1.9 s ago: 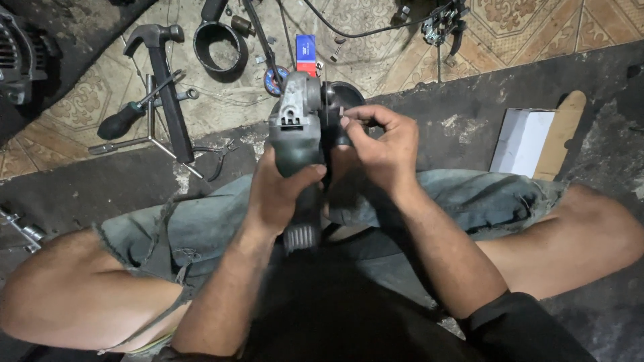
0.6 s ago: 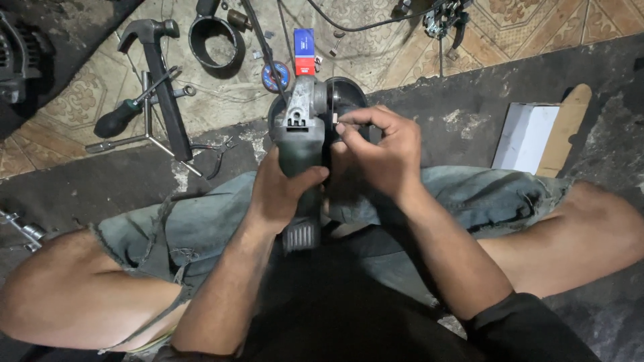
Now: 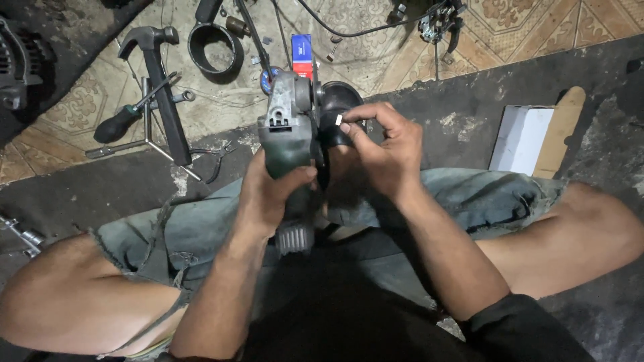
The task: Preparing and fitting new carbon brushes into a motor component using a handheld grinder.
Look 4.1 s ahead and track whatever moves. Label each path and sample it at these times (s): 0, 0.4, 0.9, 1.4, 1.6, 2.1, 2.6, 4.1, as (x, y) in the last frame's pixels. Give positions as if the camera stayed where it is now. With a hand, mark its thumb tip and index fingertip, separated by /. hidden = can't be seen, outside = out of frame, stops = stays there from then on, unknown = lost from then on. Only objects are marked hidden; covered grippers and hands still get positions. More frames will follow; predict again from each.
green and gray angle grinder: (289, 149) (292, 155) (292, 156) (294, 153) (287, 150) (300, 155) stops
small carbon brush: (339, 120) (328, 122) (327, 125) (327, 129) (339, 120) (336, 122) (334, 121) (350, 123)
left hand: (322, 171)/(303, 154) (323, 177)/(309, 159) (322, 175)/(308, 164) (329, 168)/(308, 155) (324, 165)/(302, 154) (332, 174)/(312, 161) (331, 172)/(315, 162) (337, 171)/(314, 152)
right hand: (345, 125)/(346, 121) (338, 124)/(335, 123) (337, 127)/(334, 126) (335, 132)/(333, 128) (342, 128)/(345, 117) (346, 128)/(341, 115) (343, 130)/(340, 118) (358, 126)/(351, 126)

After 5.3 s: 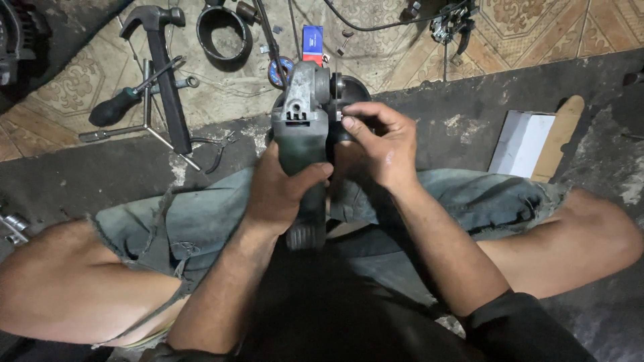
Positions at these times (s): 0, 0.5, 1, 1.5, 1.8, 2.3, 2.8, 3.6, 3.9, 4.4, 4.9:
green and gray angle grinder: (301, 147) (302, 149) (303, 151) (304, 149) (296, 146) (303, 151) (303, 151) (293, 144) stops
small carbon brush: (339, 116) (340, 116) (341, 116) (341, 118) (341, 114) (342, 112) (342, 115) (362, 121) (347, 132) (327, 153) (328, 157)
left hand: (332, 163)/(315, 151) (335, 166)/(316, 151) (334, 165)/(318, 151) (338, 166)/(317, 151) (336, 160)/(313, 146) (341, 171)/(318, 155) (344, 166)/(320, 149) (335, 161)/(308, 147) (325, 155)/(305, 147) (333, 153)/(307, 131) (334, 160)/(302, 126)
right hand: (343, 122)/(348, 109) (342, 124)/(346, 113) (342, 124)/(346, 114) (346, 126)/(350, 115) (349, 119)/(353, 108) (347, 117)/(354, 107) (344, 125)/(351, 112) (359, 132)/(369, 120) (348, 134)/(358, 131) (333, 152)/(336, 159) (329, 164)/(339, 143)

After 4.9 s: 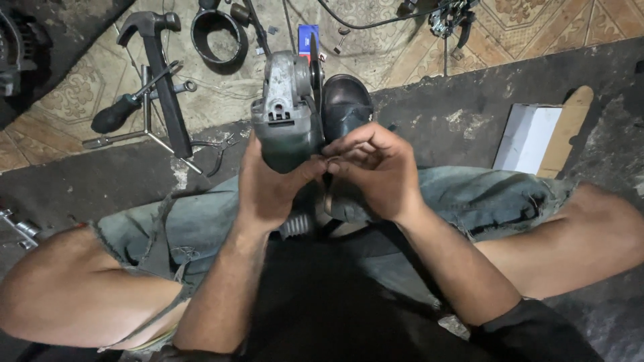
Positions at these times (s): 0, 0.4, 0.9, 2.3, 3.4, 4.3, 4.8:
green and gray angle grinder: (288, 144) (290, 145) (289, 154) (301, 156) (291, 156) (299, 156) (303, 157)
small carbon brush: (327, 159) (330, 161) (352, 125) (340, 120) stops
left hand: (332, 162)/(300, 129) (334, 165)/(296, 132) (329, 168)/(304, 142) (343, 171)/(319, 143) (331, 175)/(309, 149) (334, 180)/(320, 153) (343, 171)/(319, 148)
right hand: (328, 166)/(338, 145) (331, 173)/(327, 163) (358, 128)/(355, 120) (346, 127)/(343, 117) (354, 128)/(350, 117) (349, 133)/(344, 119) (350, 127)/(345, 117)

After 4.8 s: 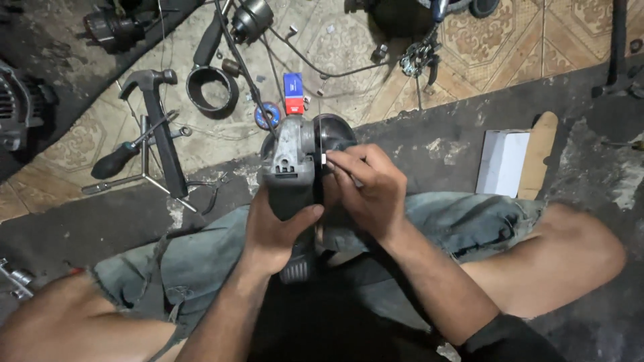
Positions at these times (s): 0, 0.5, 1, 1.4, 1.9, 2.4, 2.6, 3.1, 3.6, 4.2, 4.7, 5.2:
small carbon brush: (324, 159) (333, 157) (332, 158) (332, 159) (330, 162) (343, 157) (337, 156) (335, 160) (334, 162) (340, 156) (335, 152) (329, 156)
left hand: (328, 203)/(305, 182) (317, 202)/(303, 180) (333, 206)/(307, 186) (330, 206)/(311, 188) (322, 206)/(307, 179) (320, 192)/(297, 174) (334, 201)/(304, 178) (330, 206)/(311, 189) (326, 208)/(312, 181) (328, 202)/(304, 177) (330, 205)/(304, 184) (329, 211)/(310, 191)
right hand: (331, 163)/(325, 154) (338, 161)/(334, 154) (337, 160)/(333, 155) (335, 162)/(331, 156) (333, 167)/(329, 160) (347, 164)/(344, 155) (343, 163)/(341, 156) (339, 164)/(338, 158) (339, 166)/(337, 162) (347, 160)/(350, 156) (343, 158)/(338, 153) (336, 160)/(332, 153)

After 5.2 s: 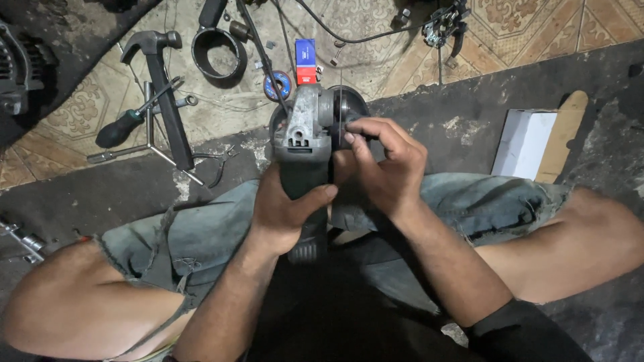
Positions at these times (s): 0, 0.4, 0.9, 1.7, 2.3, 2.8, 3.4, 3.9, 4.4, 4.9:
small carbon brush: (344, 130) (343, 132) (343, 134) (355, 138) (351, 137) (361, 133) (353, 137) (354, 136) (350, 140) (350, 144)
left hand: (342, 189)/(322, 167) (342, 185)/(321, 164) (329, 192)/(321, 158) (325, 184)/(307, 158) (341, 193)/(320, 164) (336, 174)/(307, 153) (334, 200)/(331, 170) (354, 192)/(330, 164) (350, 190)/(327, 164) (356, 180)/(327, 160)
right hand: (352, 134)/(348, 127) (349, 136)/(346, 128) (348, 136)/(345, 129) (357, 141)/(360, 137) (350, 141)/(357, 131) (364, 138)/(364, 126) (362, 137)/(364, 128) (359, 140)/(363, 131) (357, 142)/(361, 131) (358, 146)/(362, 134)

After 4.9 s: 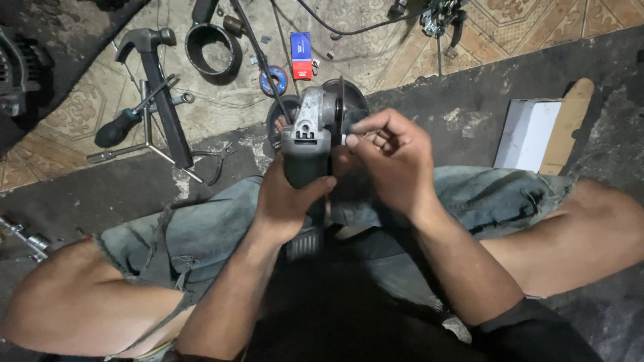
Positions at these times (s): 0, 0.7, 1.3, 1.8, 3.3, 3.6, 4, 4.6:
green and gray angle grinder: (305, 162) (286, 156) (287, 160) (292, 166) (299, 167) (293, 166) (295, 167) (300, 168)
small carbon brush: (344, 139) (355, 130) (353, 121) (345, 127) (338, 137) (341, 134) stops
left hand: (351, 175)/(322, 155) (328, 171)/(303, 153) (327, 178)/(301, 157) (320, 191)/(314, 167) (333, 184)/(315, 165) (324, 185)/(309, 157) (331, 186)/(311, 163) (343, 183)/(313, 159)
right hand: (352, 140)/(356, 128) (364, 124)/(350, 123) (363, 127)/(362, 113) (351, 127)/(354, 119) (342, 138)/(345, 131) (345, 134)/(347, 126) (347, 128)/(349, 122) (343, 135)/(345, 126)

